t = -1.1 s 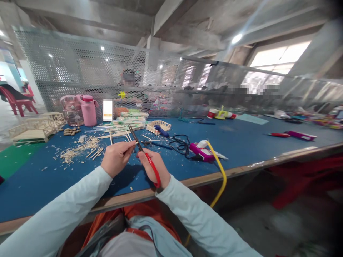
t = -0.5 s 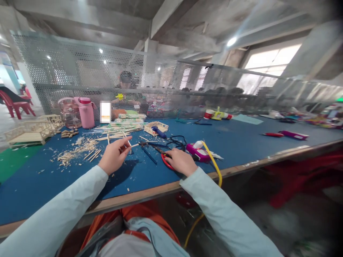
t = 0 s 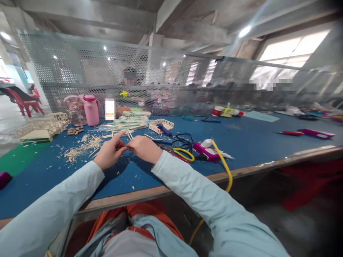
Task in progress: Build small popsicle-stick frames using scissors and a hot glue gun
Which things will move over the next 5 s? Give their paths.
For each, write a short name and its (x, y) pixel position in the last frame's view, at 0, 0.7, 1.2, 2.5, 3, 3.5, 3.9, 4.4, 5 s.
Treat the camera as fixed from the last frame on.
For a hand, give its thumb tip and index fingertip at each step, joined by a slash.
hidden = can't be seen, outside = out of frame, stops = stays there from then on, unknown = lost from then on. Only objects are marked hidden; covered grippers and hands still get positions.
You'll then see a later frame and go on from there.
thin wooden stick: (127, 146) (123, 149) (121, 149) (125, 150) stops
left hand: (126, 148)/(127, 133) (110, 153)/(111, 132) (119, 153)/(113, 133) (118, 149)/(112, 133) (119, 152)/(114, 134) (116, 153)/(111, 132) stops
right hand: (127, 149)/(128, 150) (132, 151)/(132, 153) (130, 151)/(129, 152) (132, 151)/(133, 148) (131, 152)/(131, 151) (132, 152)/(132, 152) (132, 154)/(132, 153) (132, 153)/(132, 153) (143, 148)/(138, 144)

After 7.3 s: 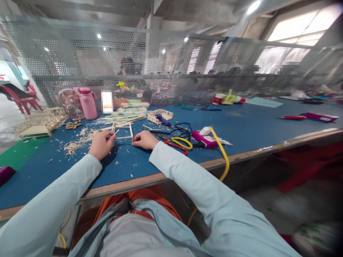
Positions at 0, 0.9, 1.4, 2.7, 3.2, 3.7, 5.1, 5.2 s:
dark blue cutting pliers: (158, 132) (158, 132) (148, 127) (143, 126) (139, 133) (139, 134) (142, 136) (142, 136)
thin wooden stick: (115, 133) (116, 136) (117, 139) (129, 127) (132, 129) stops
left hand: (115, 136)/(115, 137) (120, 133)/(118, 134) (121, 134)/(120, 137) (133, 127)/(134, 131) (133, 130)/(136, 131) stops
right hand: (132, 144)/(133, 144) (148, 144)/(152, 141) (155, 130)/(155, 132) (155, 147)/(142, 123) (154, 151)/(138, 129) (155, 153)/(137, 130) (153, 149)/(137, 137) (153, 152)/(138, 144)

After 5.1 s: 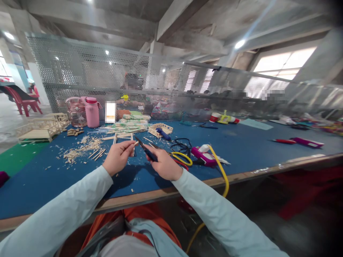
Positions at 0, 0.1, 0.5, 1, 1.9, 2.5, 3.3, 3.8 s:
red and yellow scissors: (177, 158) (177, 158) (177, 158) (169, 154) (164, 149) (143, 154) (143, 156) (144, 158)
dark blue cutting pliers: (146, 149) (146, 149) (151, 146) (155, 154) stops
right hand: (153, 162)/(138, 149) (154, 166)/(139, 156) (153, 158)/(146, 151) (176, 154)/(172, 151) (160, 156)/(157, 149) (140, 156)/(138, 154) (141, 158)/(136, 155) (144, 163)/(136, 154)

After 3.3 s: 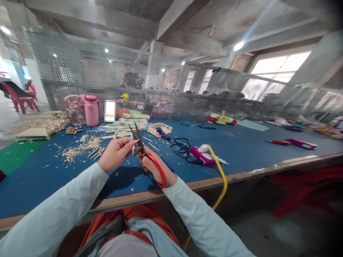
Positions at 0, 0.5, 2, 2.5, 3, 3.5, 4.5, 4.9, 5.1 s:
red and yellow scissors: (145, 155) (146, 157) (179, 156) stops
thin wooden stick: (135, 141) (137, 143) (123, 150) (121, 155) (121, 154) (126, 154) (130, 148) (131, 143) (132, 142)
left hand: (136, 141)/(138, 148) (137, 142)/(136, 151) (122, 142)/(121, 140) (106, 151)/(110, 138) (116, 155)/(114, 135) (117, 154)/(115, 135) (120, 147)/(113, 129) (120, 140)/(111, 128) (118, 138)/(110, 128)
right hand: (142, 157)/(136, 154) (145, 163)/(136, 154) (123, 155)/(121, 152) (127, 154)/(129, 156) (127, 152)/(128, 155) (129, 162)/(132, 161) (133, 148)/(135, 147) (136, 143)/(136, 142) (139, 144)/(137, 138)

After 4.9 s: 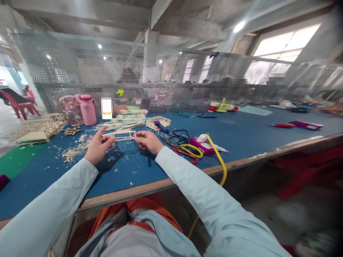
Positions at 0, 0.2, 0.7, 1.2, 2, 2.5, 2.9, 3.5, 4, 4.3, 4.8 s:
thin wooden stick: (124, 138) (125, 137) (125, 137) (146, 133) (126, 151) (126, 160) (126, 161) (147, 173) (147, 173) (144, 172) (130, 167)
small wooden stick frame: (123, 134) (123, 133) (123, 133) (125, 141) (125, 138) (119, 132) (111, 124) (121, 134) (122, 134) (117, 136) (119, 140)
left hand: (117, 137)/(109, 125) (115, 135)/(108, 126) (114, 136)/(108, 125) (111, 150)/(113, 134) (119, 147)/(119, 142) (113, 138)/(111, 136) (107, 132)/(102, 132) (121, 147)/(118, 146) (119, 146)/(116, 149) (122, 152)/(119, 156) (112, 125)/(105, 119)
right hand: (134, 139)/(134, 137) (137, 139)/(135, 134) (136, 138)/(136, 134) (146, 138)/(144, 134) (133, 150)/(132, 152) (132, 156)/(130, 157) (131, 160)/(129, 158) (131, 153)/(133, 153) (132, 137)/(131, 141) (148, 167)/(144, 170) (140, 168)/(136, 170)

